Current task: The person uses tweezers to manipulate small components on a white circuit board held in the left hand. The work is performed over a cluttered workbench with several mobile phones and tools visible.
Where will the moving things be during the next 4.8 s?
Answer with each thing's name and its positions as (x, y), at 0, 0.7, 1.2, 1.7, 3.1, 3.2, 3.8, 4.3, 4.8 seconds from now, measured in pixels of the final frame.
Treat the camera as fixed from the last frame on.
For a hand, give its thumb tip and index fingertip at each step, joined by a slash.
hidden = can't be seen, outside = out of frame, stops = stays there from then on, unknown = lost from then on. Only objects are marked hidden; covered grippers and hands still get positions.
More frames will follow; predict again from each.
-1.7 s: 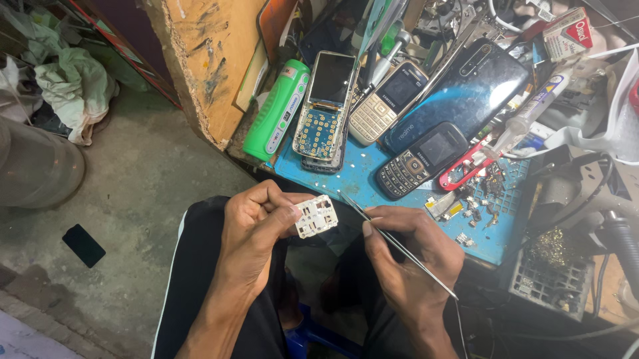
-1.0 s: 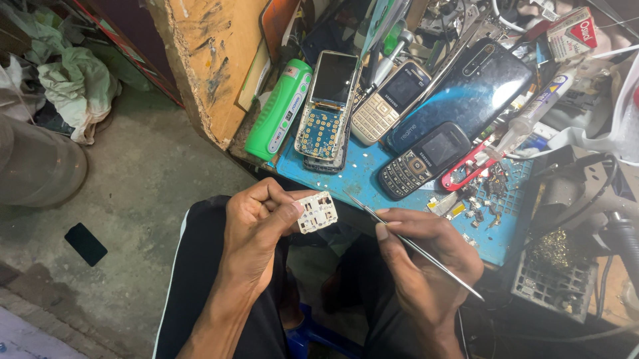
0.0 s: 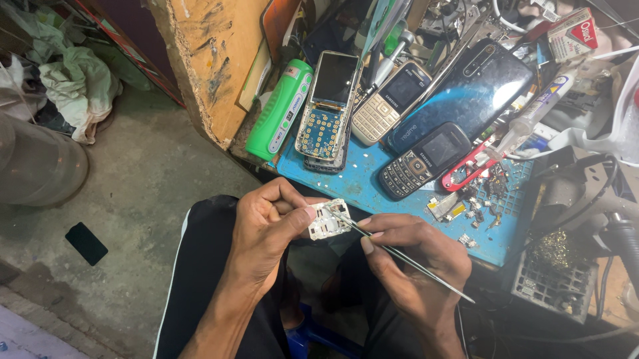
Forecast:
small white circuit board: (329, 219) (331, 216) (333, 214) (338, 210) (346, 192) stops
long metal tweezers: (401, 256) (403, 257) (401, 255) (403, 256) (413, 249) (412, 248) (409, 246) stops
left hand: (313, 209)/(308, 209) (316, 208)/(308, 206) (321, 205)/(314, 205) (324, 203)/(316, 201) (331, 182)/(324, 183) stops
right hand: (367, 243)/(378, 238) (367, 241)/(379, 238) (367, 240)/(380, 237) (366, 238)/(381, 236) (379, 225)/(392, 223) (378, 226)/(390, 222) (375, 223)/(385, 220) stops

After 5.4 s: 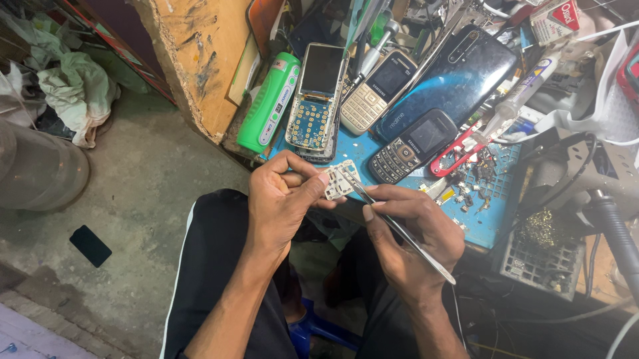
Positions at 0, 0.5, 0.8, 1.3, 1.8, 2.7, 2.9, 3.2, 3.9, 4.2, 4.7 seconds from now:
small white circuit board: (340, 179) (340, 180) (339, 179) (340, 179) (317, 187) (307, 197) (309, 197) (311, 196) (315, 194) (320, 194) (324, 196)
long metal tweezers: (398, 227) (398, 227) (397, 227) (401, 227) (418, 227) (384, 218) (381, 216) (381, 216) (402, 224) (399, 231) (394, 232)
left hand: (325, 172)/(320, 175) (324, 171)/(319, 173) (326, 172)/(319, 173) (325, 172)/(320, 175) (300, 182)/(295, 183) (289, 187)/(284, 191) (291, 187)/(286, 192) (294, 186)/(289, 190) (299, 187)/(290, 189) (304, 189)/(298, 188) (307, 189)/(298, 190)
right hand: (367, 210)/(379, 206) (366, 211)/(378, 207) (366, 210)/(378, 206) (368, 210)/(380, 206) (388, 208)/(401, 205) (356, 201)/(365, 197) (354, 200)/(365, 196) (355, 200)/(364, 196) (375, 205)/(384, 206) (366, 215)/(380, 213) (360, 219)/(372, 215)

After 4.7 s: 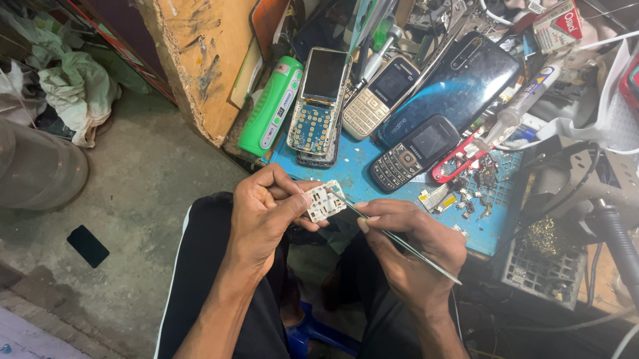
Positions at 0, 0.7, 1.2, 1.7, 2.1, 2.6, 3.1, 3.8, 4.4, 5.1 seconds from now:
small white circuit board: (326, 200) (325, 200) (326, 202) (326, 202) (327, 201) (328, 201) (328, 201) (328, 201) (335, 215) (341, 224)
long metal tweezers: (395, 237) (401, 240) (405, 238) (402, 238) (400, 239) (406, 237) (406, 237) (405, 237) (420, 229) (408, 226)
left hand: (308, 194)/(300, 194) (309, 195)/(300, 193) (310, 195)/(301, 195) (310, 196)/(303, 194) (311, 195)/(303, 193) (310, 194)/(303, 194) (311, 194)/(303, 196) (312, 195)/(304, 195) (316, 208)/(306, 205) (320, 218)/(310, 211)
right hand: (361, 224)/(373, 220) (368, 223)/(379, 221) (371, 222)/(383, 220) (368, 225)/(382, 222) (365, 226)/(377, 223) (372, 222)/(386, 219) (372, 223)/(385, 220) (370, 222)/(384, 219) (392, 211)/(391, 201) (374, 215)/(370, 198)

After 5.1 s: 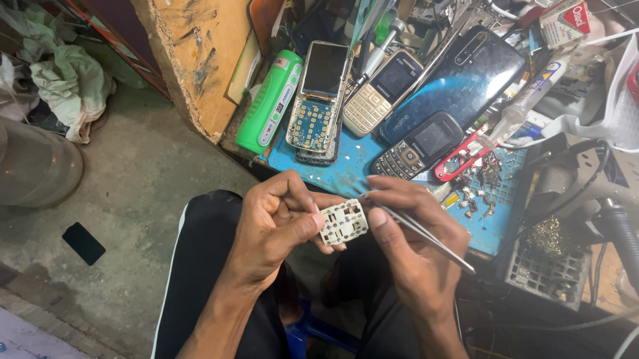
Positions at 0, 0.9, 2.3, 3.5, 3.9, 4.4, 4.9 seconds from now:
small white circuit board: (342, 222) (329, 206) (333, 205) stops
long metal tweezers: (411, 224) (416, 236) (419, 236) stops
left hand: (321, 217)/(310, 210) (311, 199)/(301, 198) (313, 199)/(305, 196) stops
right hand: (376, 213)/(372, 196) (383, 224)/(388, 218) (384, 225)/(390, 217) stops

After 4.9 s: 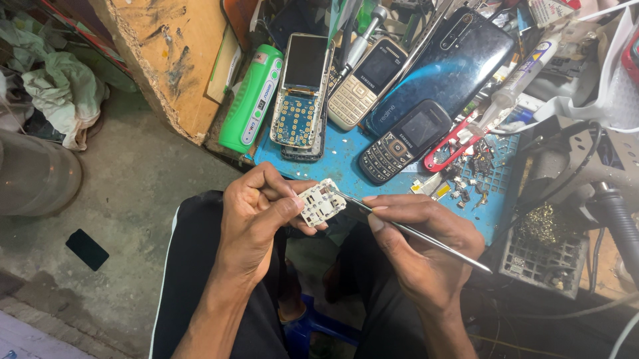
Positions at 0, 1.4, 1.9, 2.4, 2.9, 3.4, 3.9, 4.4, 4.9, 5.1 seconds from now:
small white circuit board: (321, 202) (323, 203) (326, 209) (341, 222) (318, 204) (312, 206) (307, 210) stops
long metal tweezers: (411, 232) (410, 230) (429, 220) (406, 223) (439, 226) (394, 208) (387, 221) (370, 221) stops
left hand: (301, 197)/(292, 196) (304, 198)/(294, 197) (306, 205)/(295, 200) (316, 219)/(307, 212) (295, 201)/(286, 199) (292, 201)/(284, 201) (287, 204)/(277, 204) stops
right hand: (376, 220)/(381, 212) (377, 222)/(380, 211) (403, 209)/(405, 199) (374, 213)/(369, 197) (401, 202)/(401, 195) (364, 191)/(373, 182) (350, 202)/(358, 195) (337, 209)/(346, 200) stops

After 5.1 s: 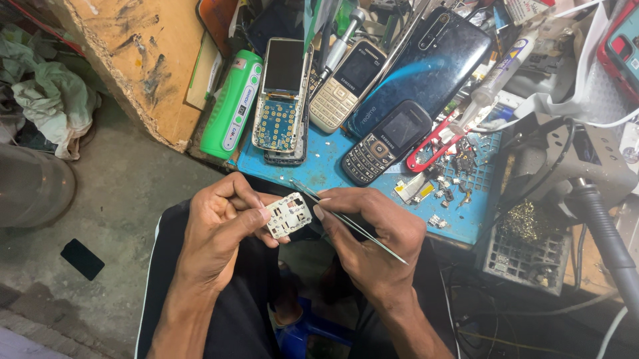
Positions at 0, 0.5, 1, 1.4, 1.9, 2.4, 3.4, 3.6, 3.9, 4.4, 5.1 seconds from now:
small white circuit board: (288, 215) (286, 214) (287, 214) (287, 214) (293, 211) (300, 200) (302, 198) (290, 200) (281, 199) (284, 200) (286, 202)
long metal tweezers: (348, 221) (348, 223) (348, 224) (349, 222) (375, 229) (385, 239) (395, 232) (391, 229) (380, 230) (377, 229) (390, 228)
left hand: (267, 209)/(257, 208) (266, 209)/(257, 208) (267, 208)/(257, 208) (268, 208)/(258, 208) (273, 207)/(262, 208) (281, 197)/(273, 195) (283, 197)/(274, 196) (270, 198)/(261, 196) (262, 198)/(252, 196) (265, 197)/(256, 196) (267, 198)/(259, 198)
right hand: (320, 213)/(326, 205) (321, 214)/(325, 207) (320, 214)/(326, 208) (321, 214)/(325, 207) (342, 213)/(350, 209) (350, 219)/(359, 216) (359, 211)/(369, 208) (357, 209)/(367, 207) (349, 214)/(358, 210) (347, 215)/(355, 212) (358, 212)/(365, 208)

